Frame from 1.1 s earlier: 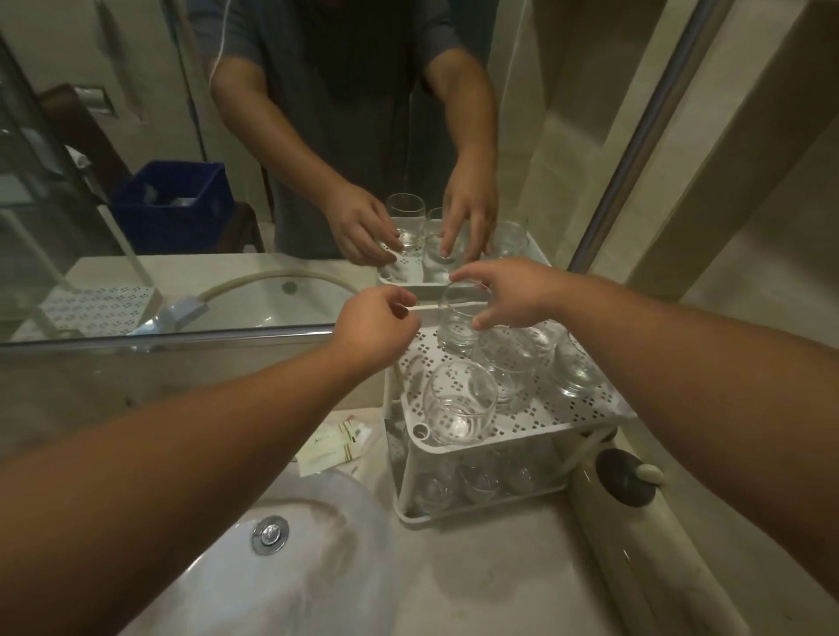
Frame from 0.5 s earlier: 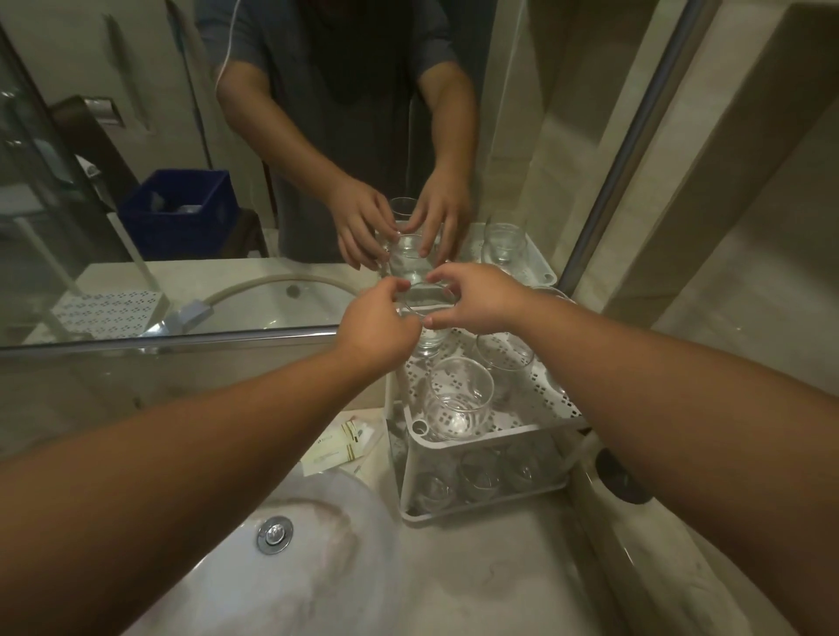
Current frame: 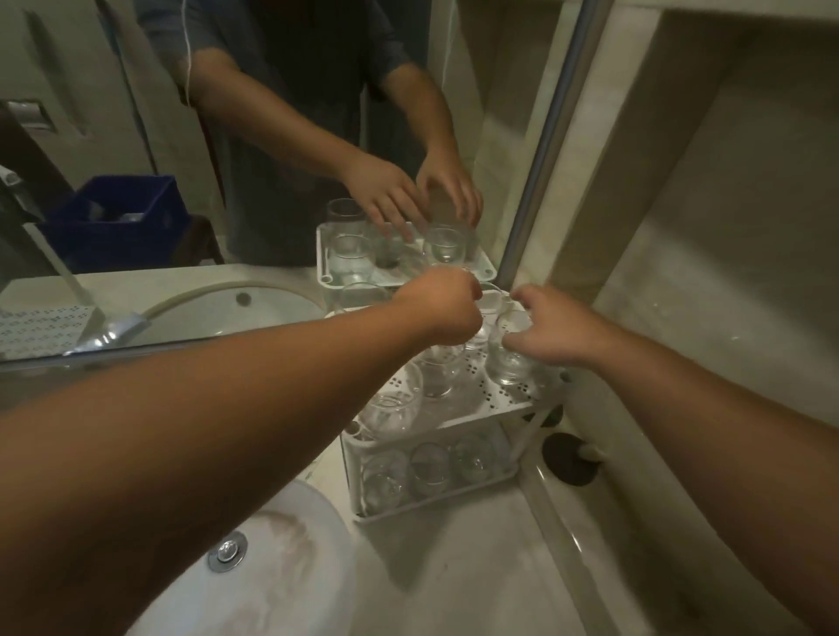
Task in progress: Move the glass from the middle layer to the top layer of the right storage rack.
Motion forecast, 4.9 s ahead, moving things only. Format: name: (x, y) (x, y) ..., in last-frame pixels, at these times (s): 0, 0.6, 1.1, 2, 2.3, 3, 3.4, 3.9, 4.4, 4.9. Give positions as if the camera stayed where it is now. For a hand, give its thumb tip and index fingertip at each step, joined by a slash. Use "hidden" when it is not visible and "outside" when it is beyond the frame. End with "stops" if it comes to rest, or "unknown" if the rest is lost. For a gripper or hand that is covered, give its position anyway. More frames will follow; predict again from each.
clear drinking glass: (511, 349) (512, 337) (500, 319) (493, 301) (491, 296) (491, 295) (490, 303) stops
clear drinking glass: (480, 319) (460, 326) (459, 330) (487, 348) (502, 360) (541, 369) (532, 378) stops
clear drinking glass: (439, 367) (439, 367) (439, 367) (439, 367) (439, 367) (439, 367) (439, 367) (442, 361) (451, 346) (451, 341)
left hand: (467, 304)/(481, 285) (477, 321)/(451, 319) (460, 325)/(443, 326) (488, 331)/(469, 339) (510, 348)/(489, 348) (540, 373)/(535, 350) (481, 372)/(476, 326) (467, 361)/(465, 314) (488, 343)/(473, 293) (443, 373)/(414, 343)
right hand: (501, 338)/(508, 293) (506, 346)/(512, 288) (499, 319)/(510, 273) (494, 312)/(500, 265) (497, 301)/(501, 263) (489, 309)/(499, 264) (487, 309)/(503, 262) (481, 328)/(489, 278) (494, 329)/(494, 281) (500, 304)/(506, 280)

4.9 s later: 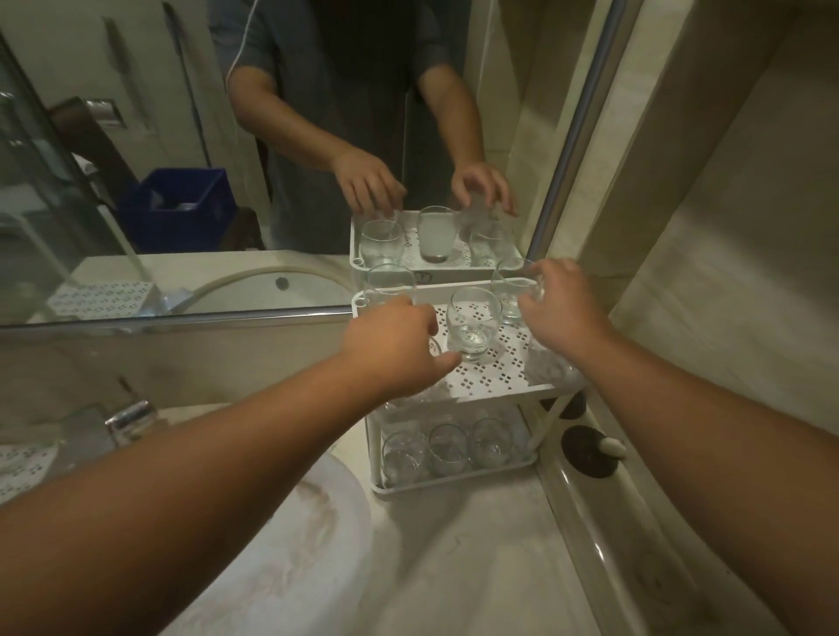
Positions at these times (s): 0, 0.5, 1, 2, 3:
left hand: (462, 350)/(436, 321) (459, 379)/(434, 323) (380, 266)/(341, 232) (414, 302)/(384, 244) (332, 318)/(306, 296)
right hand: (523, 289)/(530, 266) (533, 352)/(543, 308) (530, 302)/(519, 255) (513, 282)/(491, 243) (474, 333)/(451, 288)

